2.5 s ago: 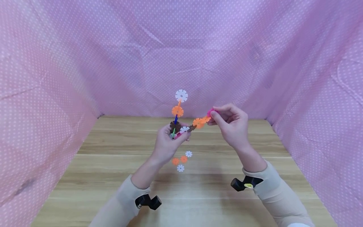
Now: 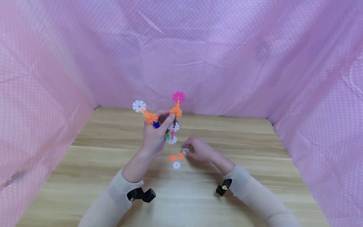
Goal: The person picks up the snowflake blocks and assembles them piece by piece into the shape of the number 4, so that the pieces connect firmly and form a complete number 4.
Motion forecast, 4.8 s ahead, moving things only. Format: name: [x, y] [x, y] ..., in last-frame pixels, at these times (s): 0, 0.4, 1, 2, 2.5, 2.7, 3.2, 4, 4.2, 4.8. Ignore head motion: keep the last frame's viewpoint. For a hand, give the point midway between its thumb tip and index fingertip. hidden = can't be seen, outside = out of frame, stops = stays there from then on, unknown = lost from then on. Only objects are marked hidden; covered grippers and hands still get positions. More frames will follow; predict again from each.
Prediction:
multicolored snowflake block assembly: [167, 122] [167, 124] [160, 126] [162, 126] [164, 126] [164, 126] [167, 126] [168, 127] stops
white snowflake block: [185, 151] [186, 153] [190, 152] [198, 127] [200, 123] [201, 122] [202, 122] [188, 122] stops
right hand: [183, 152] [184, 154] [189, 153] [196, 127] [198, 123] [199, 121] [200, 121] [192, 124] stops

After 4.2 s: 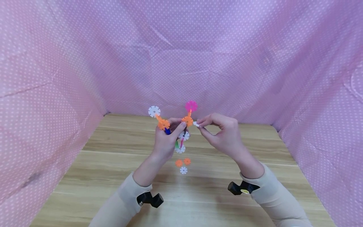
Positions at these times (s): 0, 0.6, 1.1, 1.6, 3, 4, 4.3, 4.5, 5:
multicolored snowflake block assembly: [178, 131] [180, 131] [181, 133] [180, 131] [171, 131] [173, 129] [176, 131] [176, 131] [181, 132]
white snowflake block: [197, 124] [196, 126] [196, 128] [198, 126] [188, 125] [191, 124] [193, 125] [194, 125] [199, 127]
orange snowflake block: [187, 161] [187, 161] [187, 161] [187, 161] [190, 162] [206, 132] [208, 128] stops
left hand: [184, 123] [185, 124] [188, 127] [186, 124] [176, 124] [178, 124] [181, 124] [183, 124] [186, 126]
right hand: [199, 127] [198, 129] [198, 131] [198, 127] [186, 166] [202, 133] [206, 129] [207, 128] [209, 126]

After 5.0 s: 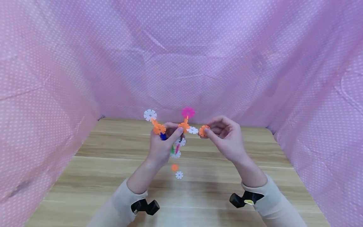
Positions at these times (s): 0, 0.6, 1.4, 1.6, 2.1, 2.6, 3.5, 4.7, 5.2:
multicolored snowflake block assembly: [175, 136] [175, 136] [181, 129] [187, 118] [188, 114] [185, 115] [175, 114] stops
white snowflake block: [193, 130] [192, 130] [199, 132] [203, 125] [200, 126] [197, 127] [187, 125] stops
orange snowflake block: [204, 131] [200, 132] [203, 136] [204, 132] [199, 133] [197, 133] [186, 130] stops
white snowflake block: [179, 175] [179, 175] [179, 175] [179, 175] [179, 175] [179, 175] [179, 175] [202, 144] [211, 122]
left hand: [180, 129] [180, 130] [180, 128] [182, 130] [196, 131] [196, 131] [187, 126] stops
right hand: [204, 130] [200, 133] [203, 136] [205, 132] [202, 134] [198, 135] [178, 177] [201, 146] [211, 123]

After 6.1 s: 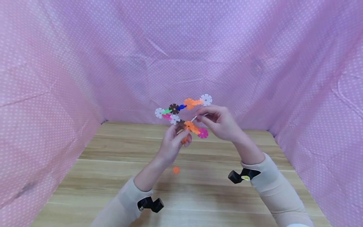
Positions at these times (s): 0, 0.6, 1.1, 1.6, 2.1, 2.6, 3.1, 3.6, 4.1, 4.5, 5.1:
multicolored snowflake block assembly: [179, 116] [180, 117] [183, 117] [172, 118] [169, 117] [169, 117] [169, 117] [170, 118] [171, 118] [172, 118] [175, 120]
orange snowflake block: [184, 139] [184, 139] [187, 138] [180, 138] [177, 137] [178, 137] [178, 136] [179, 137] [180, 137] [180, 138] [183, 139]
white snowflake block: [195, 118] [193, 122] [194, 120] [185, 118] [182, 117] [183, 117] [182, 116] [183, 117] [185, 117] [185, 118] [188, 120]
orange snowflake block: [176, 170] [176, 170] [176, 170] [176, 170] [176, 170] [176, 170] [175, 171] [188, 157] [205, 128] [208, 120] [199, 115]
left hand: [188, 127] [187, 128] [191, 126] [181, 124] [177, 123] [178, 124] [178, 123] [179, 124] [180, 122] [181, 122] [184, 125]
right hand: [195, 118] [193, 122] [195, 122] [200, 117] [188, 144] [174, 165] [172, 174] [184, 160] [203, 129] [206, 120] [199, 113]

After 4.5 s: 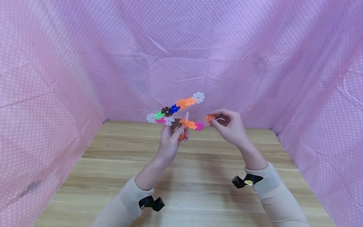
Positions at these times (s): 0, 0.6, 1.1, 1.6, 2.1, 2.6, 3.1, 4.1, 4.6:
multicolored snowflake block assembly: [174, 117] [177, 119] [179, 120] [180, 121] [180, 120] [181, 118] [188, 115] [195, 126] [193, 136]
white snowflake block: [183, 132] [186, 133] [187, 135] [188, 135] [187, 136] [189, 134] [196, 129] [205, 140] [202, 148]
orange snowflake block: [181, 137] [184, 138] [185, 139] [186, 141] [186, 141] [187, 139] [195, 136] [205, 148] [201, 155]
white snowflake block: [187, 117] [190, 119] [192, 120] [193, 122] [192, 122] [194, 120] [198, 113] [206, 124] [202, 134]
orange snowflake block: [210, 119] [201, 114] [195, 113] [194, 115] [193, 115] [195, 112] [198, 105] [208, 118] [201, 129]
left hand: [183, 121] [186, 124] [187, 125] [188, 125] [188, 126] [189, 124] [180, 120] [174, 131] [176, 138]
right hand: [208, 119] [201, 112] [199, 111] [196, 112] [197, 116] [197, 116] [203, 125] [210, 135] [207, 143]

